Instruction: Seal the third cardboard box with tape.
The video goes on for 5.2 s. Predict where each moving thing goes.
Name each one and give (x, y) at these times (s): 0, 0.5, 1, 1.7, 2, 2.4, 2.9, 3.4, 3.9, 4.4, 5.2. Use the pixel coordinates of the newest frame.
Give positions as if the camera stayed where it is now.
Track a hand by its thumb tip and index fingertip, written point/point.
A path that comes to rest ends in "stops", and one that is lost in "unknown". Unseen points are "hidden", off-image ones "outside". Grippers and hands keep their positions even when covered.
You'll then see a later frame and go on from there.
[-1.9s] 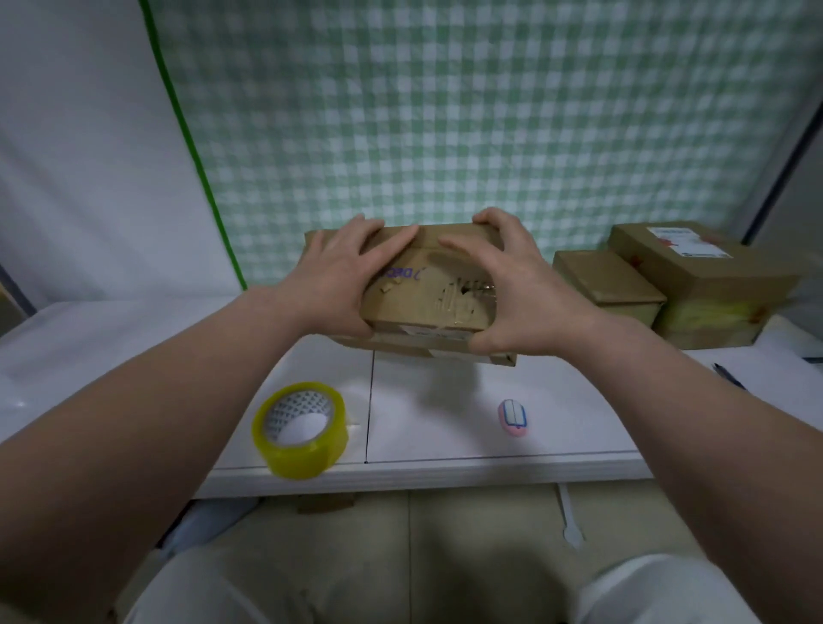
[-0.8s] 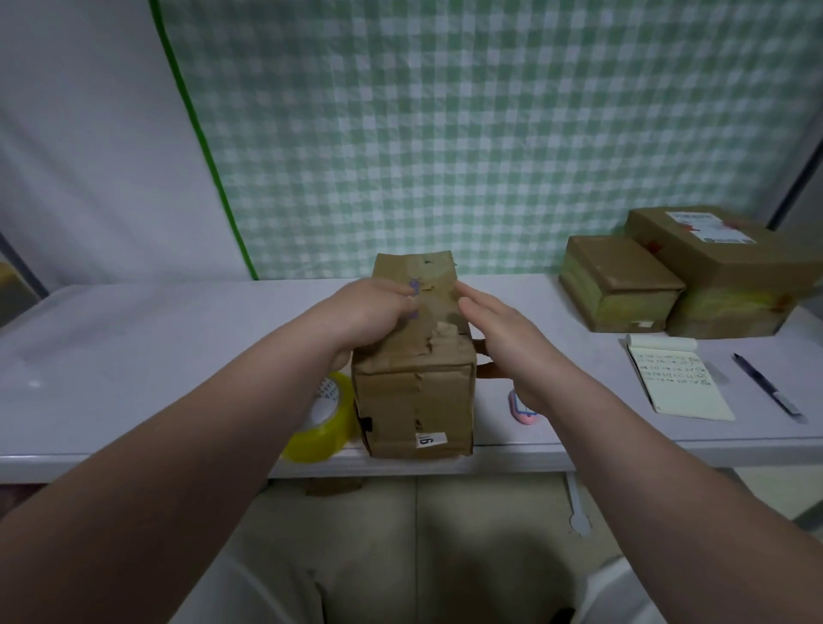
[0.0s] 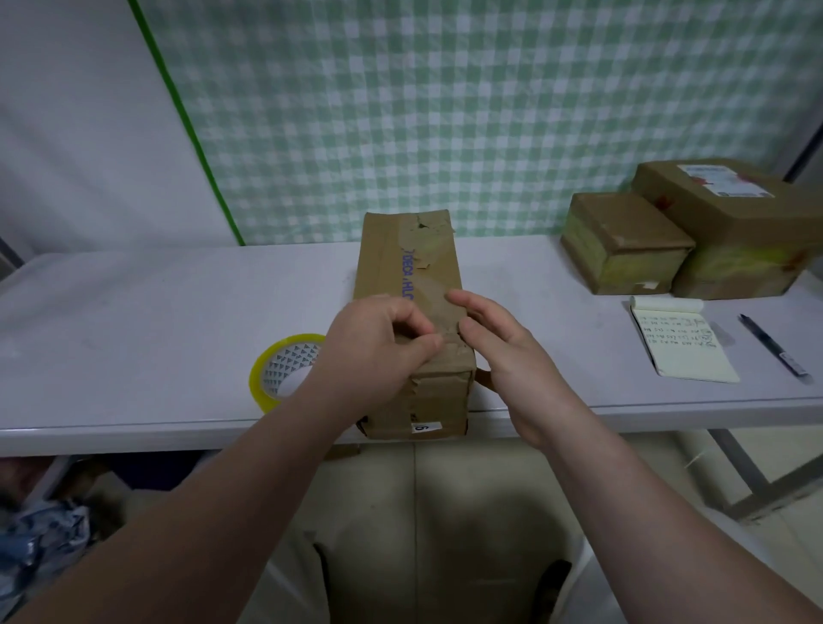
yellow roll of packing tape: (292, 374) (292, 374) (292, 374) (292, 374) (292, 374) (292, 374) (292, 374) (277, 388) (265, 474) (331, 551) (356, 564)
left hand: (443, 337)/(437, 343) (441, 326)/(437, 333) (428, 320)/(433, 325) (439, 369)/(430, 328) (447, 380)/(444, 319) (446, 390)/(453, 320) (306, 347)/(312, 301) (320, 379)/(310, 314) (318, 435)/(300, 358) (352, 434)/(357, 420) (358, 402)/(362, 423)
right hand: (459, 319)/(442, 291) (458, 325)/(441, 293) (445, 333)/(440, 296) (456, 318)/(441, 295) (477, 318)/(445, 290) (478, 320)/(448, 292) (440, 331)/(445, 291) (429, 316)/(448, 276) (419, 342)/(425, 340) (362, 442)/(376, 479) (369, 471)/(379, 483)

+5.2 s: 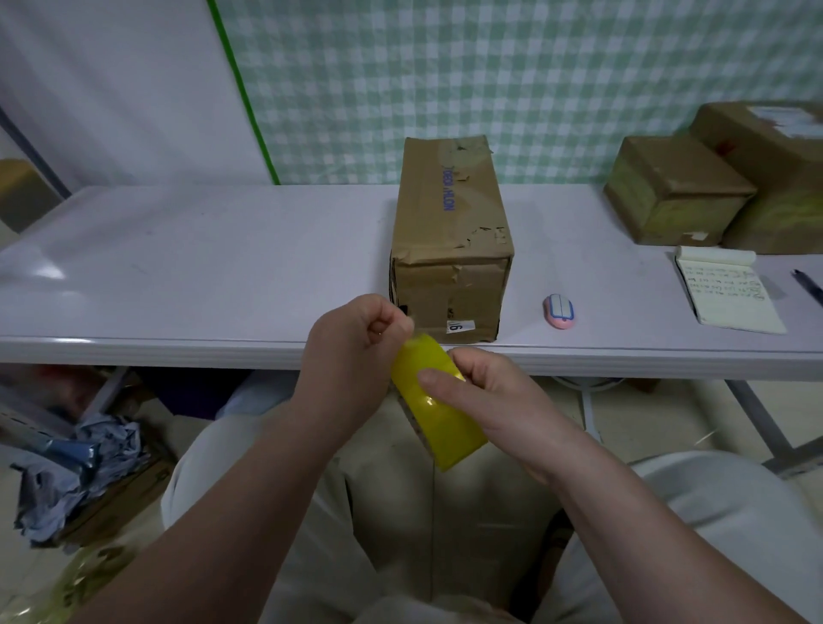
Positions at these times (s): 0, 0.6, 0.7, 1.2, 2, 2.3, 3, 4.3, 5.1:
yellow roll of packing tape: (437, 400) (504, 336) (512, 326) (520, 324) (513, 312) (512, 315) (526, 324) (506, 352) (505, 350)
left hand: (403, 317)/(409, 335) (462, 189)/(454, 208) (469, 174)/(460, 194) (501, 180)/(490, 189) (497, 201)/(484, 212) (473, 183)/(462, 186) (467, 269)/(518, 232) (521, 247)/(506, 204) (510, 269)/(500, 207)
right hand: (417, 373)/(422, 392) (496, 293)/(474, 319) (498, 286)/(484, 324) (495, 271)/(487, 322) (497, 287)/(508, 325) (499, 288)/(505, 325) (518, 290)/(523, 335) (497, 297)/(489, 338) (486, 294)/(477, 315)

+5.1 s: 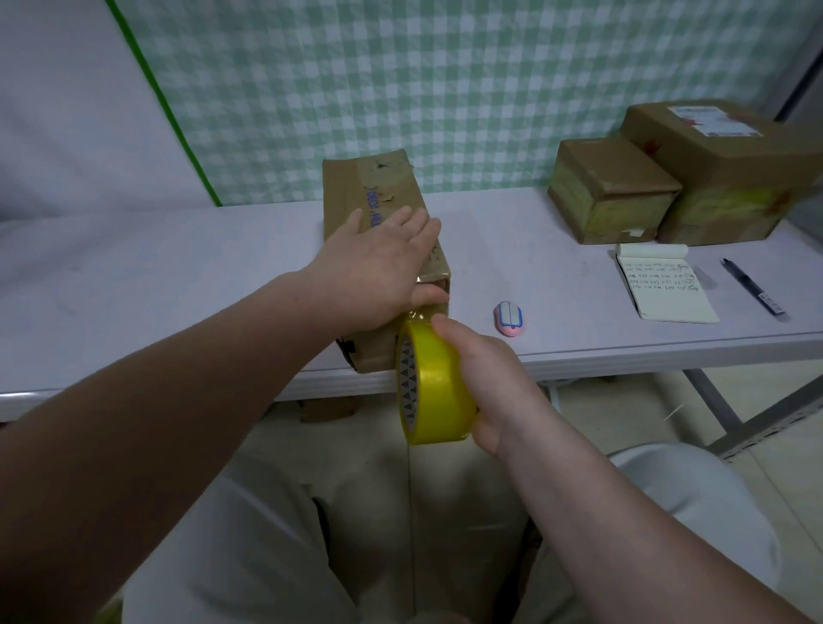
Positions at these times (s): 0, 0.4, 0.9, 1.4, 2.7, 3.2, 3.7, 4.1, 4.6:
yellow roll of packing tape: (435, 380) (421, 385) (403, 391) (405, 400) (401, 405) stops
small pink box cutter: (509, 318) (509, 318) hidden hidden (490, 308) (478, 309) (472, 287) (431, 308) (413, 321)
left hand: (448, 286)/(435, 222) (396, 320)/(393, 325) (401, 335)/(404, 318) (431, 347)/(424, 329) (414, 337)/(427, 344) (417, 338)/(430, 345) (415, 335)/(431, 350) (414, 334)/(434, 346) (414, 332)/(433, 343)
right hand: (425, 314)/(418, 335) (428, 314)/(412, 337) (401, 269)/(422, 242) (383, 288)/(376, 235) (485, 310)/(479, 291) (470, 290)/(447, 301) (471, 282)/(453, 273) (412, 305)/(432, 308) (400, 315)/(423, 322)

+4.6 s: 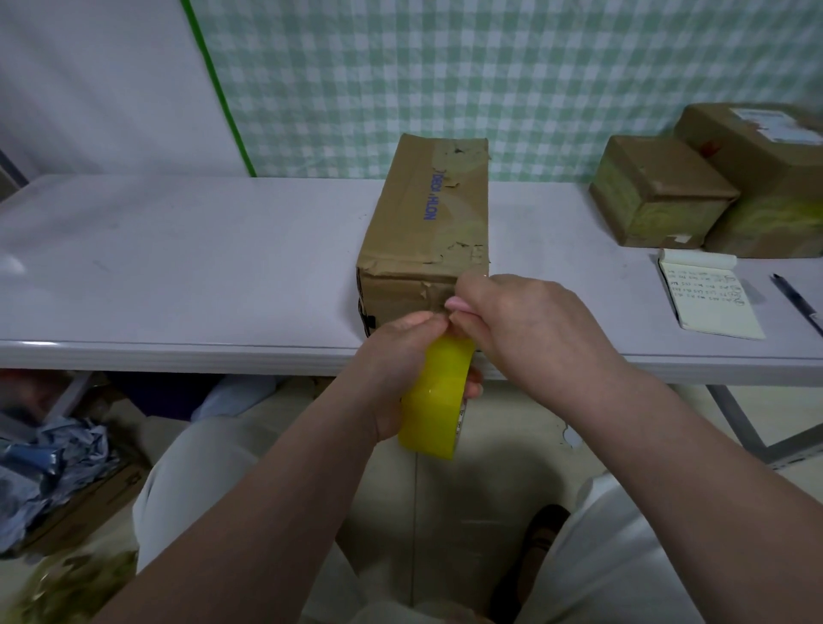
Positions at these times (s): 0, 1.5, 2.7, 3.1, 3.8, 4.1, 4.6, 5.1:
yellow roll of packing tape: (436, 394) (428, 417) (444, 413) (437, 406) (374, 379) (295, 345) (250, 292) (255, 284)
small pink box cutter: (460, 305) (518, 306) (504, 324) (504, 324) (504, 324) (504, 324) (504, 324) (532, 258)
left hand: (452, 319)/(471, 331) (455, 355)/(468, 363) (465, 362)/(458, 327) (462, 357)/(463, 336) (387, 331)/(404, 315) (307, 299)/(329, 301) (289, 299)/(309, 287) (303, 242)/(298, 212)
right hand: (443, 298)/(466, 308) (527, 311)/(517, 299) (470, 343)/(470, 351) (466, 333)/(467, 347) (497, 318)/(504, 326) (524, 272)/(509, 277) (523, 300)/(514, 285) (527, 255)/(538, 257)

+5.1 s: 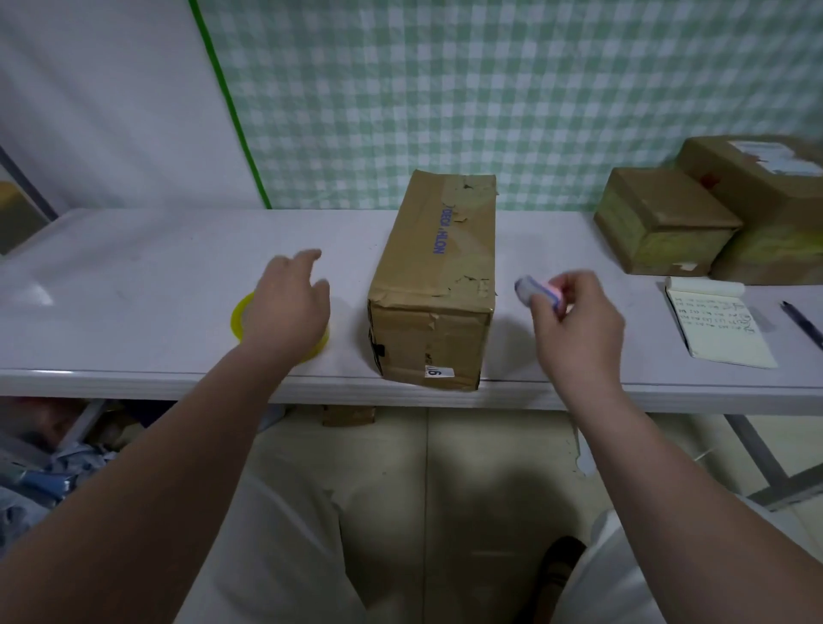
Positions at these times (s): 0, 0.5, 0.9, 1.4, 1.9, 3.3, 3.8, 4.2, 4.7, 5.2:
small pink box cutter: (540, 293) (388, 246) (290, 308) hidden hidden hidden hidden hidden hidden hidden
left hand: (317, 276)/(313, 247) (365, 242)/(373, 234) (281, 307)/(279, 303) (504, 284)/(495, 270) (503, 318)/(475, 263) (432, 357)/(443, 236) (423, 353)/(435, 230) (424, 352)/(431, 232) (441, 345)/(429, 230) (414, 251)/(382, 229)
right hand: (534, 288)/(545, 290) (419, 260)/(418, 236) (481, 274)/(460, 265) (492, 274)/(475, 260) (494, 283)/(477, 264) (425, 328)/(467, 254) (414, 322)/(437, 224) (441, 313)/(439, 261) (477, 307)/(470, 285) (495, 282)/(492, 256)

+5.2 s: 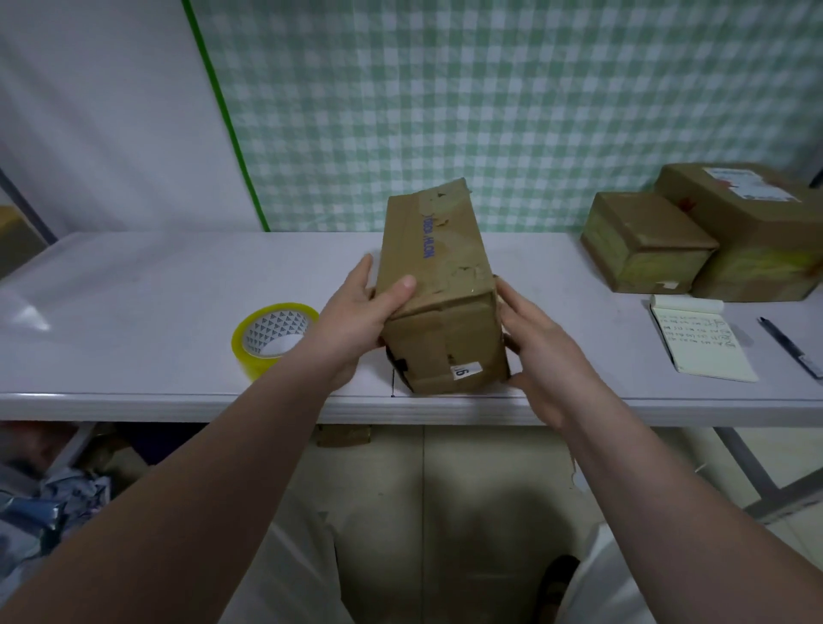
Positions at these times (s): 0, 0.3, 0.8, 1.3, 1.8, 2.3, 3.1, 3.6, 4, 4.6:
brown cardboard box with blue lettering: (438, 289) (444, 274) (466, 275) (477, 286) (476, 270) (480, 272) (453, 296) stops
yellow roll of packing tape: (278, 341) (278, 341) (278, 341) (278, 341) (278, 341) (279, 336) (387, 199) (436, 219) (445, 220) (414, 212)
left hand: (412, 274)/(380, 253) (385, 271)/(404, 275) (468, 270)/(454, 230) (523, 326)/(498, 254) (525, 330)/(510, 258) (313, 344)/(301, 332) (387, 198)/(356, 136) (458, 225)/(445, 163) (439, 195)/(439, 198) (354, 222)/(354, 217)
right hand: (488, 302)/(485, 277) (515, 288)/(500, 291) (531, 297)/(491, 316) (596, 254)/(603, 239) (569, 266)/(599, 222) (473, 314)/(505, 251) (439, 267)/(447, 220) (430, 280)/(426, 261) (437, 276)/(447, 277) (392, 240)/(404, 194)

